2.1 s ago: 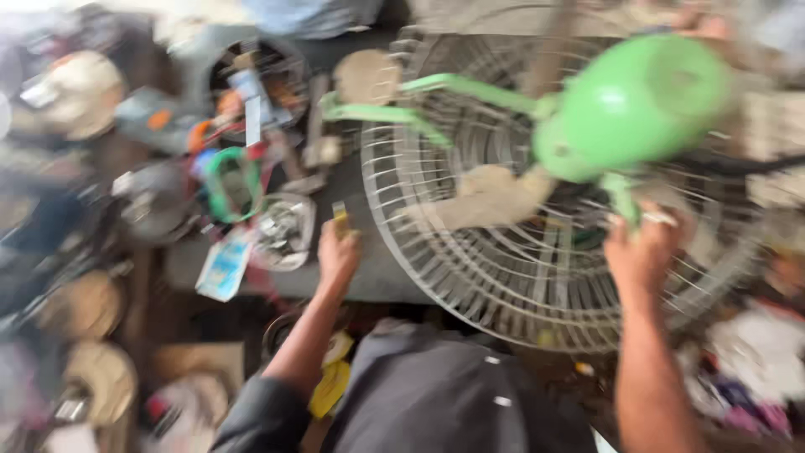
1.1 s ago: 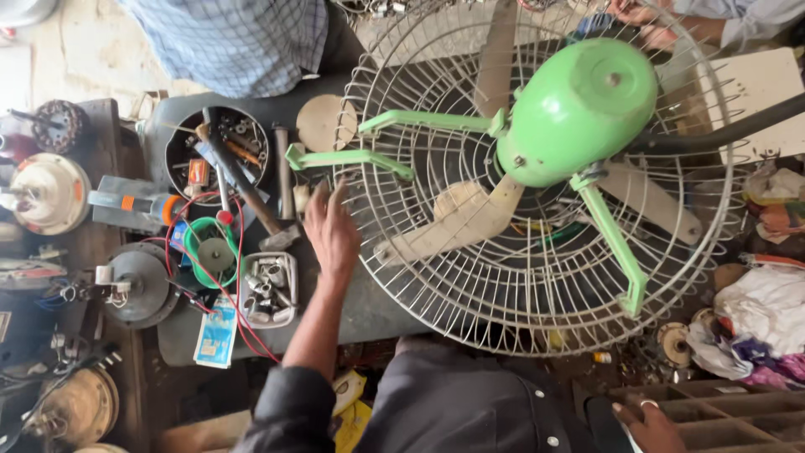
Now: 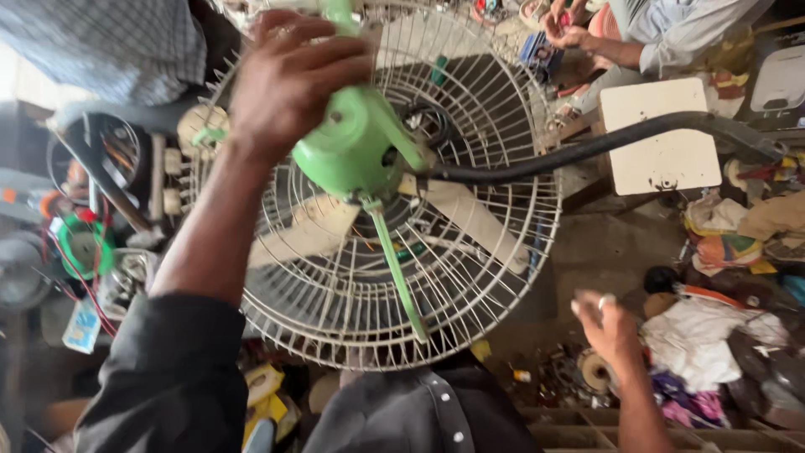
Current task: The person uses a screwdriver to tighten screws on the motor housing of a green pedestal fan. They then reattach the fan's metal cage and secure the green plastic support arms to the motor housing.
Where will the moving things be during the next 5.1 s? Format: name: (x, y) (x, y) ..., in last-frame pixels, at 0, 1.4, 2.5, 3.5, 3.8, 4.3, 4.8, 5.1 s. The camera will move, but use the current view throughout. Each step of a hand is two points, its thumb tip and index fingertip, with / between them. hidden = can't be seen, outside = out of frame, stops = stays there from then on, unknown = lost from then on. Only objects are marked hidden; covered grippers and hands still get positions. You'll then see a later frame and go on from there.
green fan with wire cage: (371, 176) (384, 190) (445, 220) (426, 217) (430, 229) (423, 194) (428, 185) (414, 188)
green plastic support arm: (362, 91) (361, 102) outside (598, 302) (601, 293) (559, 310) (545, 311) (574, 267)
coiled black power cord: (425, 126) (438, 142) (470, 176) (482, 196) (488, 191) (482, 187) (477, 183) (471, 188)
left hand: (349, 71)/(362, 73) (381, 115)/(378, 102) outside (591, 269)/(575, 297) (593, 260)/(576, 292) (563, 278)/(548, 299) (550, 278)/(530, 302) (564, 258)/(551, 269)
right hand: (574, 303)/(580, 292) (716, 225)/(728, 181) (683, 311)/(680, 308) (399, 33)/(373, 29) (397, 26)/(363, 33) (424, 4)/(392, 6) (495, 65)/(477, 78) (576, 119)/(511, 145)

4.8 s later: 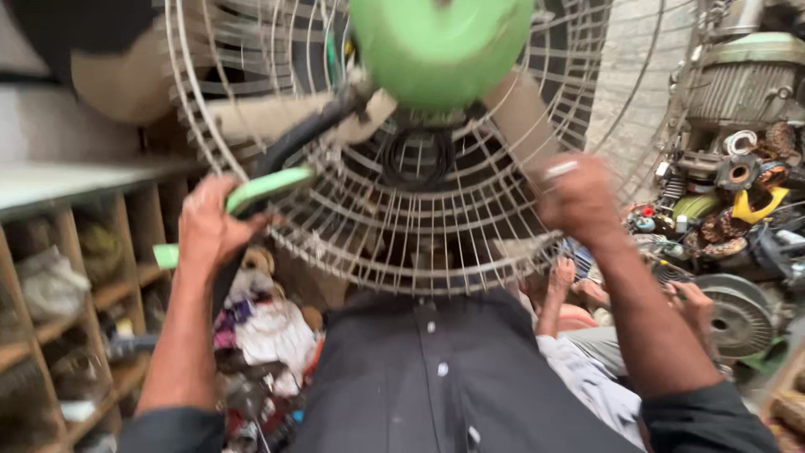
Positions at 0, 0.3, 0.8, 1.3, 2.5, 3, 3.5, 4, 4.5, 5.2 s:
green fan with wire cage: (428, 94) (432, 88) (446, 86) (432, 86) (424, 107) (427, 74) (434, 81) (441, 67) (440, 67) (430, 71)
green plastic support arm: (233, 204) (283, 244) (374, 215) (385, 239) (369, 276) (365, 281) (381, 286) (491, 269) (463, 236) (422, 235)
coiled black power cord: (416, 156) (419, 159) (432, 159) (426, 187) (335, 148) stops
left hand: (272, 216)/(241, 188) (292, 233)/(277, 217) (386, 209)/(397, 172) (407, 236)/(417, 207) (385, 279)/(418, 261) (390, 281)/(416, 267) (396, 273)/(411, 264) (507, 277)/(521, 262) (468, 280)/(480, 274) (413, 277)/(432, 272)
right hand: (547, 191)/(537, 167) (457, 270)/(448, 198) (469, 316)/(456, 209) (464, 282)/(458, 224) (458, 279)/(463, 256) (461, 285)/(462, 268) (464, 283)/(467, 264) (471, 275)/(475, 266) (473, 283)/(479, 272) (461, 285)/(457, 258)

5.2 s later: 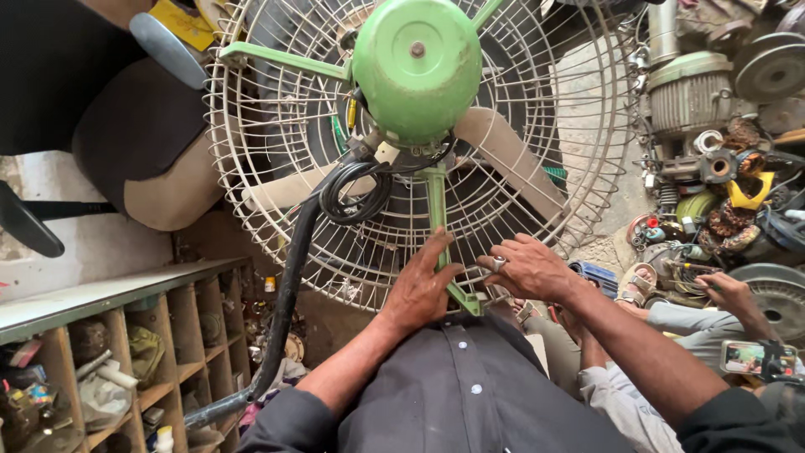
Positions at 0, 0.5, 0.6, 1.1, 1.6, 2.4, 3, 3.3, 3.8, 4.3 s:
green fan with wire cage: (419, 113) (416, 116) (415, 111) (416, 113) (417, 111) (416, 126) (419, 165) (431, 153) (435, 149) (419, 152)
green plastic support arm: (440, 239) (431, 244) (442, 243) (457, 242) (449, 236) (448, 229) (451, 231) (451, 228) (460, 226) (456, 222)
left hand: (441, 278)/(456, 269) (444, 226)/(425, 196) (450, 227)/(437, 200) (468, 219)/(440, 203) (450, 206)/(434, 196) (443, 174)/(445, 161) (442, 166)/(441, 162) (440, 162)/(439, 159) (443, 156)/(449, 158) (473, 305)/(447, 253)
right hand: (487, 285)/(477, 261) (487, 285)/(479, 263) (486, 285)/(479, 263) (487, 287)/(479, 262) (486, 287)/(477, 262) (491, 284)/(486, 268) (483, 315)/(481, 263) (478, 301)/(479, 261) (494, 290)/(477, 261) (487, 287)/(474, 260)

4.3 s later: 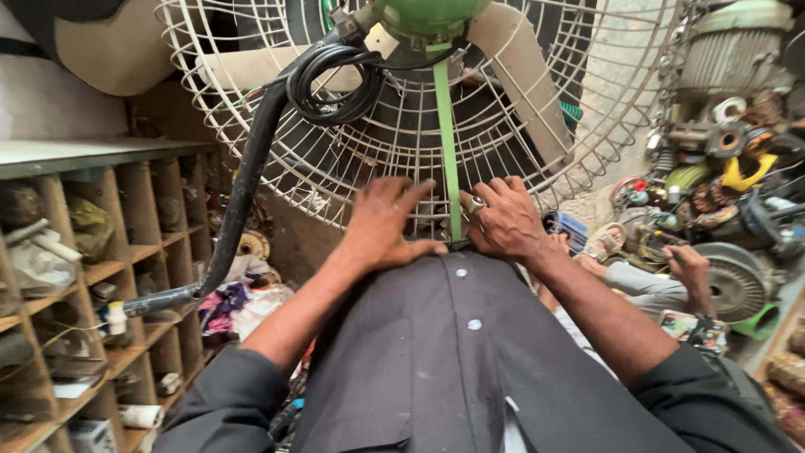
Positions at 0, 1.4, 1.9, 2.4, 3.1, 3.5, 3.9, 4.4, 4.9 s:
green fan with wire cage: (421, 44) (437, 43) outside outside (448, 35) (432, 39) (420, 43) (405, 49) (396, 45)
green plastic support arm: (448, 145) (463, 139) (575, 125) (782, 127) (498, 107) (414, 154) (439, 156) (373, 167) (399, 130)
coiled black power cord: (335, 84) (384, 131) (383, 104) outside hidden hidden hidden hidden hidden
left hand: (446, 242)/(430, 179) (431, 235)/(419, 165) (404, 160)/(374, 119) (669, 33)/(613, 37) (398, 186)/(419, 167) (398, 197)/(408, 185) (402, 200)/(425, 187) (417, 205)/(423, 190) (430, 205)/(436, 188)
right hand: (465, 225)/(458, 193) (460, 133)/(456, 154) (568, 114)/(553, 133) (762, 120)/(735, 129) (487, 134)/(481, 142) (418, 181)/(419, 185) (445, 183)/(441, 184) (383, 192)/(376, 174) (396, 150)/(399, 145)

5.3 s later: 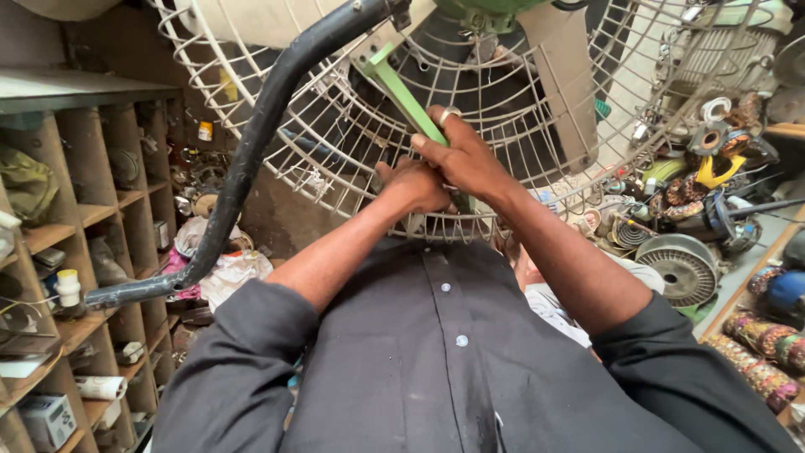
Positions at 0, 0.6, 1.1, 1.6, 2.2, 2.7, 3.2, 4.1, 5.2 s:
green fan with wire cage: (453, 25) (463, 23) (472, 24) (469, 22) (458, 24) (435, 16) outside outside outside
green plastic support arm: (419, 120) (430, 115) (397, 141) (390, 146) (441, 125) (388, 141) (409, 135) (404, 147) (439, 126)
left hand: (453, 209)/(443, 181) (447, 202)/(440, 182) (441, 208)/(436, 184) (443, 234)/(430, 181) (454, 225)/(454, 193) (445, 203)/(440, 192) (448, 207)/(454, 196) (450, 203)/(467, 187) (455, 204)/(478, 200)
right hand: (415, 134)/(419, 118) (420, 129)/(426, 110) (400, 153)/(389, 126) (373, 165)/(360, 136) (422, 152)/(424, 137) (387, 157)/(389, 134) (501, 208)/(500, 180) (478, 207)/(477, 195) (486, 212)/(484, 190)

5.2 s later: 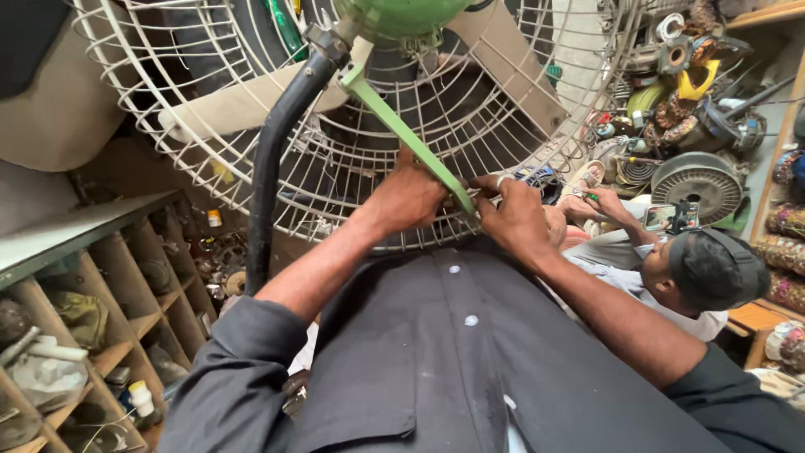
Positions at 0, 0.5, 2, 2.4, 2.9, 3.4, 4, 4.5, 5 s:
green fan with wire cage: (371, 44) (363, 24) outside outside (384, 18) (398, 24) (406, 25) (404, 19) (397, 22)
green plastic support arm: (413, 142) (421, 139) (443, 117) (421, 139) (414, 152) (408, 158) (401, 195) (405, 196) (429, 207)
left hand: (451, 203)/(469, 192) (449, 199)/(468, 194) (437, 201)/(450, 190) (447, 204)/(459, 192) (449, 205)/(464, 178) (445, 197)/(456, 164) (433, 202)/(434, 173) (445, 200)/(431, 185) (452, 214)/(445, 191)
right hand: (481, 200)/(472, 181) (460, 210)/(470, 187) (431, 120)/(446, 120) (493, 146)/(489, 127) (482, 207)/(474, 176) (462, 202)/(456, 174) (455, 211)/(433, 191) (490, 215)/(487, 205) (488, 223)/(480, 207)

